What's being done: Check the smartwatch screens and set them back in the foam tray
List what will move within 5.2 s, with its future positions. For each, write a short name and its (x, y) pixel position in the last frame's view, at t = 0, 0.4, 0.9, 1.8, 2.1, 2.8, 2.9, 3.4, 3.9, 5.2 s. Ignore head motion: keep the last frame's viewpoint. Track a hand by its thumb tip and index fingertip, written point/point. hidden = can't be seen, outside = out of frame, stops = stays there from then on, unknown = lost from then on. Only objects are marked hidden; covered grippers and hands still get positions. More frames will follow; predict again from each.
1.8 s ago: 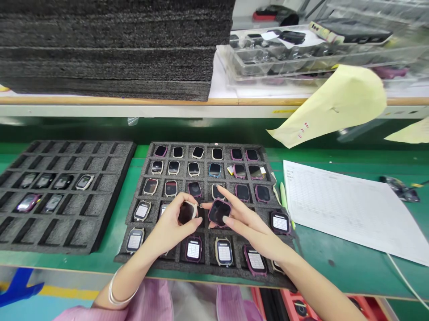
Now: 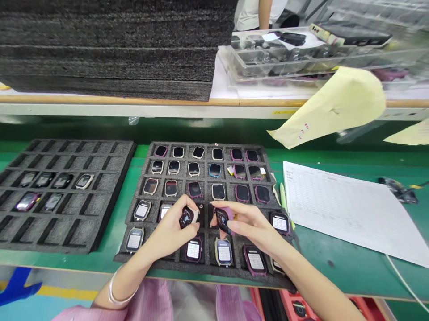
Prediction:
left hand: (194, 222)/(194, 214) (193, 221)/(194, 214) (193, 221)/(193, 214) (193, 222)/(193, 214) (199, 211)/(198, 192) (193, 212)/(202, 199) (193, 213)/(203, 199) (198, 218)/(196, 210) (194, 219)/(192, 211) (193, 220)/(190, 213)
right hand: (229, 224)/(213, 203) (228, 223)/(213, 203) (227, 223)/(213, 204) (229, 227)/(213, 207) (227, 233)/(213, 195) (228, 226)/(210, 197) (227, 224)/(210, 197) (223, 234)/(211, 195) (231, 220)/(214, 200) (232, 226)/(213, 206)

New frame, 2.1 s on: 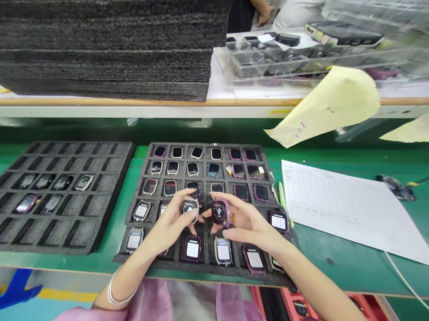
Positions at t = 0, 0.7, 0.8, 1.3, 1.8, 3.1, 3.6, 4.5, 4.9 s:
silver smartwatch: (190, 210) (193, 212) (193, 212) (185, 213) (184, 212) (182, 214) (182, 215) (182, 215) (180, 212)
purple smartwatch: (220, 212) (225, 222) (226, 223) (219, 219) (223, 215) (224, 222) stops
left hand: (197, 210)/(196, 191) (191, 211)/(201, 197) (192, 212)/(201, 198) (197, 217)/(194, 209) (193, 218)/(190, 210) (192, 219)/(189, 212) (194, 219)/(188, 212) (191, 219)/(188, 212) (191, 217)/(185, 209)
right hand: (224, 231)/(211, 194) (226, 224)/(209, 196) (225, 222)/(209, 196) (221, 231)/(209, 194) (228, 217)/(212, 199) (230, 224)/(211, 205) (229, 226)/(210, 209) (228, 224)/(211, 207) (232, 227)/(212, 207)

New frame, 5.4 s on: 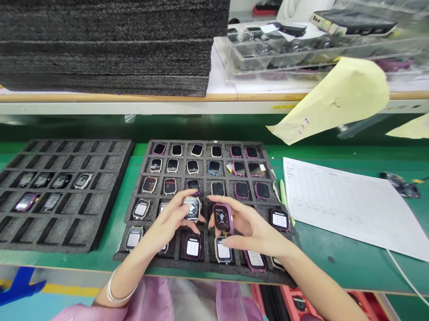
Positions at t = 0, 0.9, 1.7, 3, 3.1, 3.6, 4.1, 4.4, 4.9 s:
silver smartwatch: (192, 208) (189, 208) (185, 212) (184, 213) (184, 213) (184, 213) (184, 214) (184, 214) (182, 211)
left hand: (192, 203)/(198, 190) (194, 211)/(196, 196) (198, 217)/(192, 207) (194, 219)/(191, 211) (194, 220)/(191, 212) (194, 218)/(191, 210) (193, 219)/(192, 212) (192, 220)/(191, 213) (192, 215)/(190, 207)
right hand: (224, 242)/(210, 197) (228, 234)/(210, 196) (229, 233)/(211, 206) (227, 227)/(209, 205) (228, 226)/(210, 204) stops

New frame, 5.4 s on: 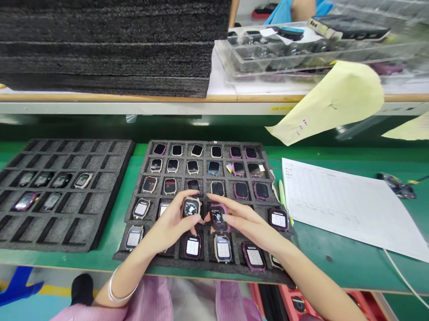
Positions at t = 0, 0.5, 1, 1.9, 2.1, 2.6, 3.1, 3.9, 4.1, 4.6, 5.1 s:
silver smartwatch: (191, 208) (193, 208) (194, 211) (197, 216) (197, 220) (196, 219) (193, 223) (183, 217) (178, 217) (173, 202) (173, 196)
purple smartwatch: (219, 217) (222, 219) (228, 224) (235, 223) (233, 224) (247, 211) (246, 214) (249, 217) stops
purple smartwatch: (217, 215) (217, 215) (217, 215) (217, 215) (217, 215) (217, 215) (217, 215) (214, 216) (212, 215) (202, 200) (207, 192)
left hand: (199, 214)/(198, 194) (190, 206)/(197, 194) (195, 209)/(198, 200) (204, 214)/(200, 207) (205, 216)/(199, 209) (201, 216)/(198, 209) (199, 221)/(196, 214) (190, 226)/(189, 202) (188, 229)/(187, 202) (185, 211)/(184, 186) (187, 199)/(183, 190)
right hand: (223, 214)/(208, 194) (224, 237)/(208, 195) (225, 223)/(208, 194) (230, 207)/(211, 191) (229, 207)/(210, 191) (243, 224)/(233, 199) (248, 224)/(240, 203) (217, 216)/(216, 214) (209, 214)/(208, 206) (205, 199)/(198, 183) (210, 199)/(203, 176)

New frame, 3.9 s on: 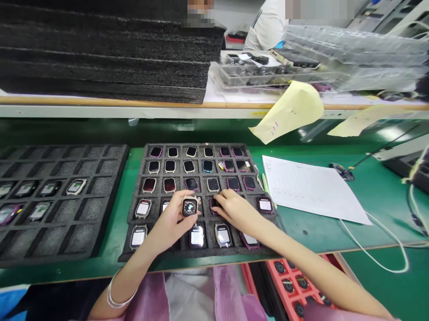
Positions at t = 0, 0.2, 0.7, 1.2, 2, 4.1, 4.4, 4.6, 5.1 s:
silver smartwatch: (190, 207) (186, 207) (183, 192) (179, 189) (180, 193) hidden (177, 202) (190, 197) (191, 196)
purple smartwatch: (215, 205) (213, 205) (210, 187) (212, 180) (212, 186) (223, 201) (224, 200) (219, 195) (214, 192)
left hand: (197, 213)/(193, 194) (196, 216)/(192, 193) (194, 199)/(191, 178) (193, 191)/(187, 184) (192, 199)/(187, 190) unknown
right hand: (217, 207)/(215, 205) (209, 206)/(207, 199) (210, 187)/(201, 175) (214, 187)/(204, 170) (217, 189)/(204, 177) (218, 207)/(201, 187) (223, 207)/(203, 188) (223, 197)/(204, 185) (213, 197)/(203, 180)

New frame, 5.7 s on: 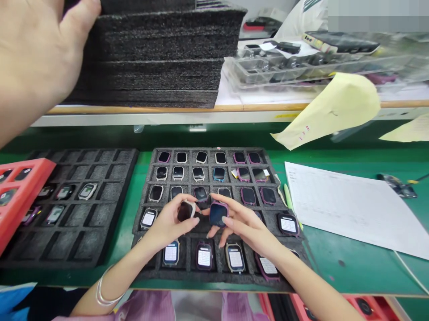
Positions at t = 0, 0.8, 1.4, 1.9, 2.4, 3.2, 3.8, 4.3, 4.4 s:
purple smartwatch: (219, 214) (220, 218) (219, 218) (221, 220) (225, 219) (226, 221) (221, 218) stops
left hand: (199, 219)/(197, 203) (197, 224)/(195, 214) (194, 224)/(193, 215) (193, 222)/(194, 211) (191, 223)/(195, 210) (192, 221)/(195, 212) (197, 216)/(195, 202) (192, 217)/(199, 203) (192, 218)/(199, 203)
right hand: (221, 218)/(210, 193) (220, 225)/(208, 203) (218, 224)/(208, 204) (221, 226)/(209, 204) (223, 222)/(211, 203) (221, 223)/(211, 203) (220, 222)/(209, 198) stops

